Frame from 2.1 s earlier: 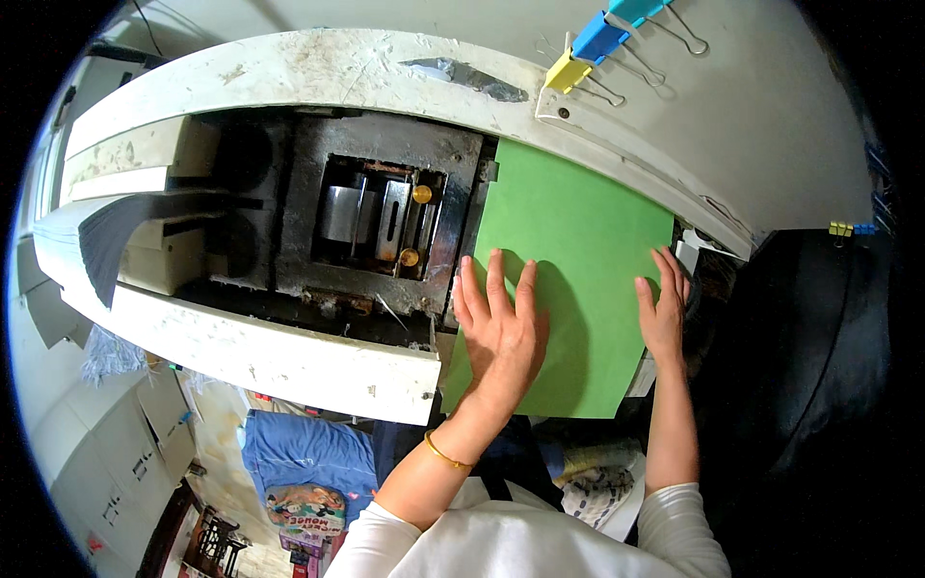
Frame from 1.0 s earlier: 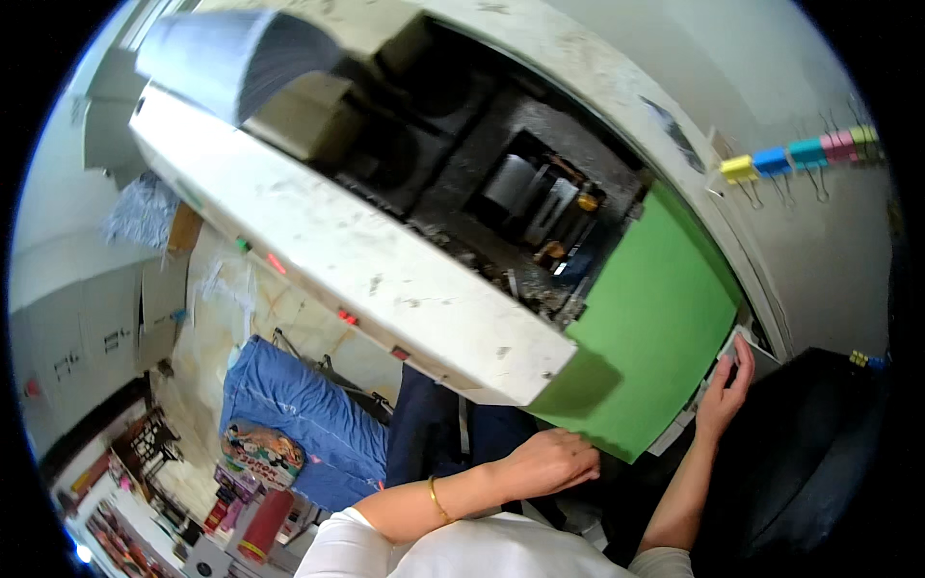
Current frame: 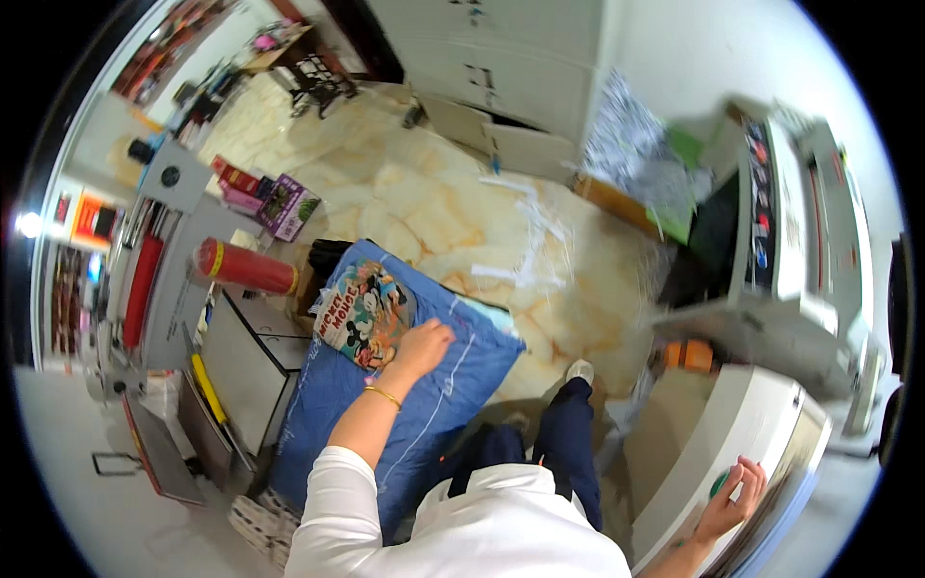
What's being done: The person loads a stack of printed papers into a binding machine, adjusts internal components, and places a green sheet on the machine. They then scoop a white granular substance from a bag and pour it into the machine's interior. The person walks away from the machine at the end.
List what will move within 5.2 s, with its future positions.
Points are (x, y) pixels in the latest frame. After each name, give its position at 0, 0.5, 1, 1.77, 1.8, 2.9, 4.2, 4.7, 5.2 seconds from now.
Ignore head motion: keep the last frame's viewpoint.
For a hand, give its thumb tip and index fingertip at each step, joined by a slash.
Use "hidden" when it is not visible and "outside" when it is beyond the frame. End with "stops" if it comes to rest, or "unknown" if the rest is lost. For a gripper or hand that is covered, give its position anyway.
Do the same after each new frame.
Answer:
left hand: (443, 345)/(447, 343) (505, 438)/(510, 447) (377, 218)/(378, 224) (292, 200)/(297, 205) (285, 198)/(290, 202) (333, 91)/(334, 91) (521, 172)/(531, 173) (614, 296)/(621, 296) (574, 485)/(595, 469)
right hand: (741, 467)/(738, 469) (622, 87)/(623, 86) (566, 149)/(570, 149) (282, 81)/(284, 78) (286, 83)/(288, 80) (249, 154)/(251, 154) (458, 223)/(445, 236) (506, 325)/(501, 317) (486, 441)/(487, 427)

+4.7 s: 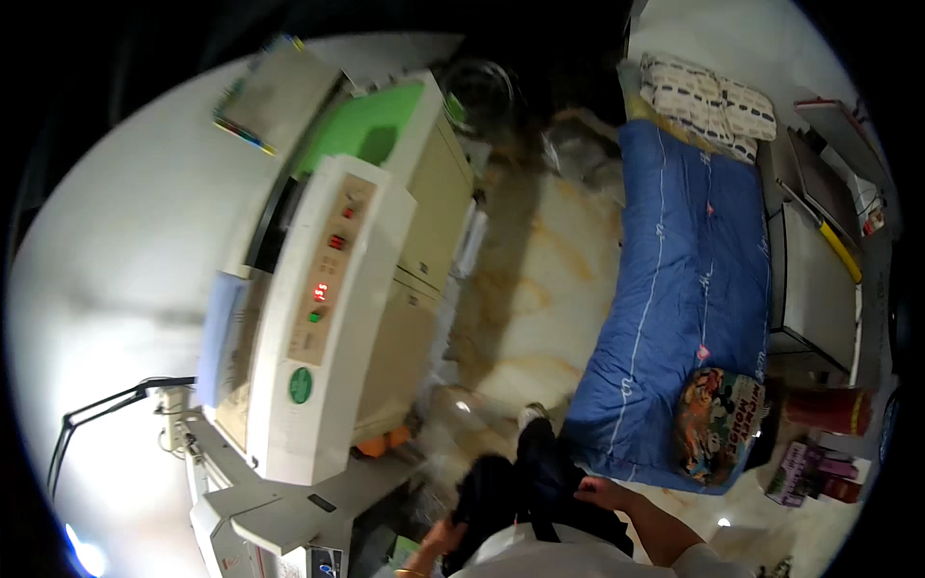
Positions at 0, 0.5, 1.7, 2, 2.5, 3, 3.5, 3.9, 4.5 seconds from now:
green plastic scoop: hidden hidden hidden (443, 129) (440, 119) (436, 108) (505, 119) hidden hidden
white woven bag: hidden hidden (453, 138) (455, 133) (460, 145) (428, 101) (490, 100) (494, 116) (505, 147)
left hand: (469, 528)/(461, 522) (467, 349)/(449, 364) (524, 184)/(518, 177) (524, 182)/(518, 175) (493, 176)/(486, 171) (456, 134)/(445, 135) (486, 142)/(480, 146) (486, 143)/(482, 144) (533, 161)/(533, 154)
right hand: (575, 498)/(581, 499) (576, 359)/(578, 375) (450, 153)/(451, 153) (443, 129)/(447, 131) (476, 158)/(477, 157) (437, 101)/(438, 100) (519, 116)/(521, 113) (508, 140)/(508, 138) (532, 179)/(532, 176)

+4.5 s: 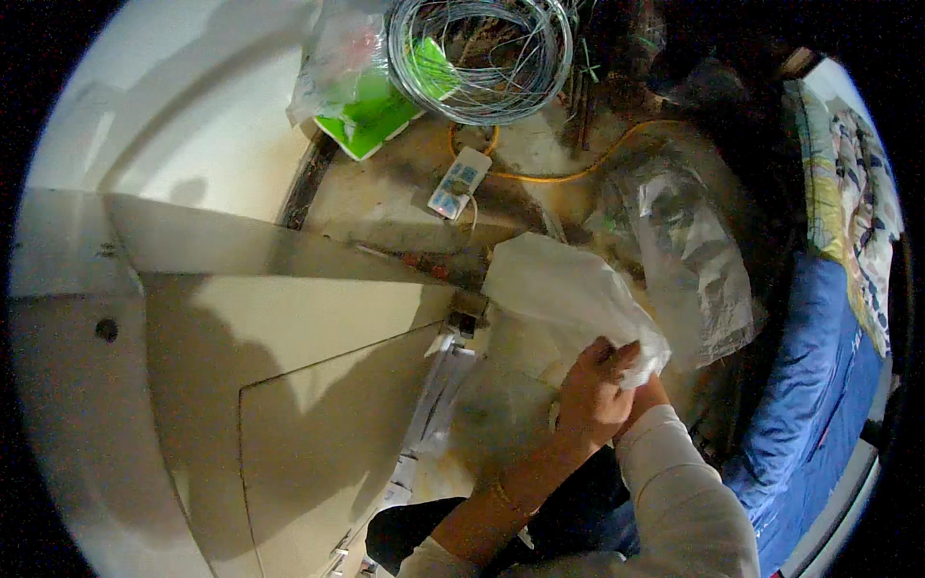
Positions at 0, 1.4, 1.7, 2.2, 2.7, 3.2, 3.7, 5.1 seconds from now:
green plastic scoop: hidden (435, 200) (471, 200) outside hidden (99, 532) (105, 532) (118, 562)
white woven bag: (564, 306) (356, 221) hidden hidden hidden hidden hidden hidden
left hand: (625, 373)/(634, 346) (493, 315)/(424, 263) (496, 484)/(476, 446) unknown
right hand: (590, 300)/(592, 292) (486, 202)/(479, 202) (562, 209)/(548, 205) unknown

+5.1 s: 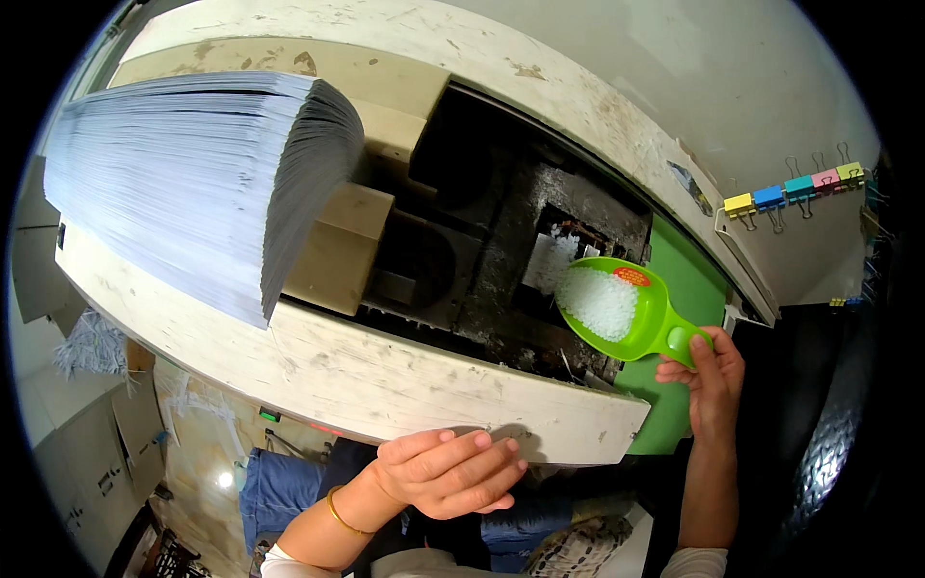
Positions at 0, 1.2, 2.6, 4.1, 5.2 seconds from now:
green plastic scoop: (620, 309) (624, 292) hidden (627, 323) (637, 286)

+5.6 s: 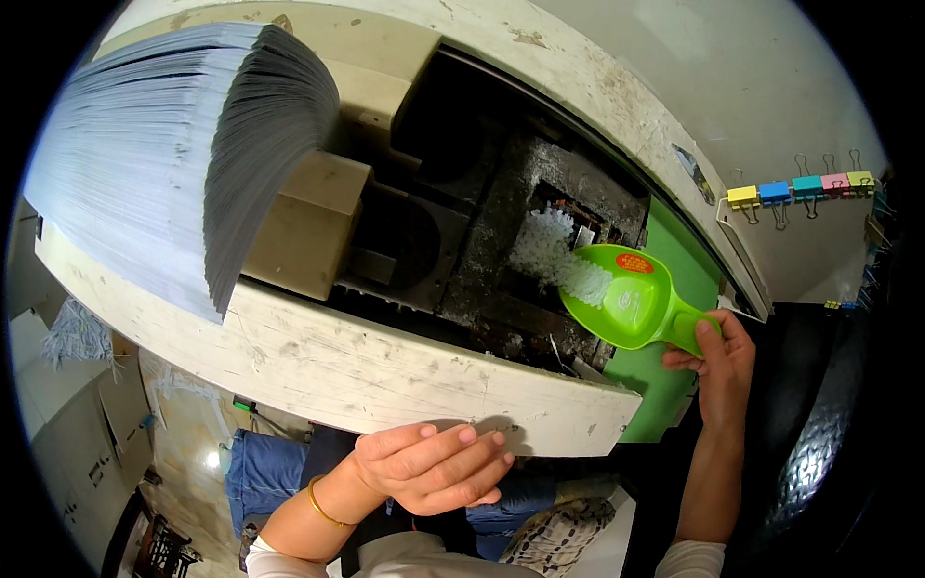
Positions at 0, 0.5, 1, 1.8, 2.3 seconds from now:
green plastic scoop: (624, 298) (628, 289) (636, 263) (630, 289) (676, 268)
right hand: (703, 319)/(691, 325) (706, 313)/(693, 319) (715, 287)/(701, 294) (709, 313)/(702, 316) (748, 313)/(734, 313)

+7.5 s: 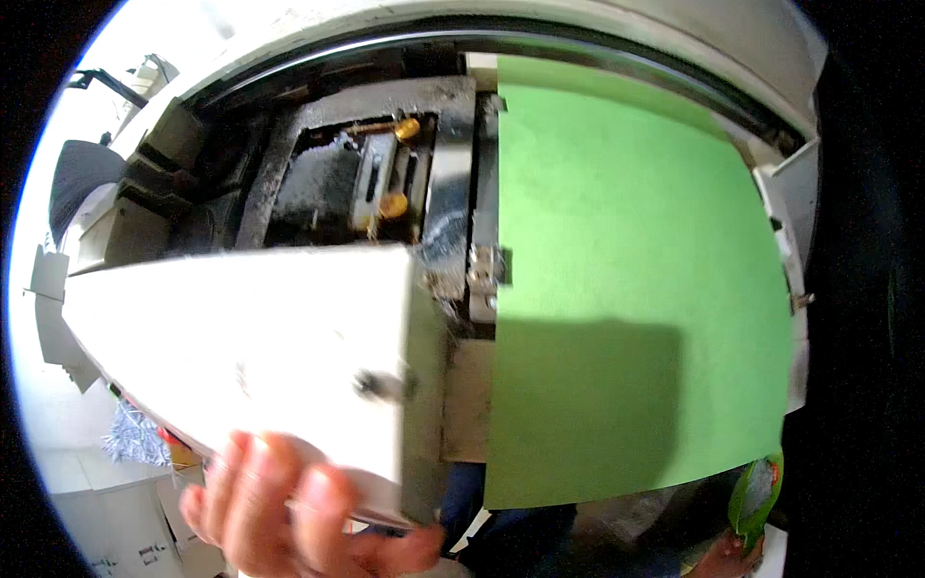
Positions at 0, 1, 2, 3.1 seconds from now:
green plastic scoop: (756, 496) (838, 345) (479, 170) (421, 136)
left hand: (416, 526)/(298, 452) outside/(347, 506) (130, 331)/(114, 370) (131, 335)/(115, 372)

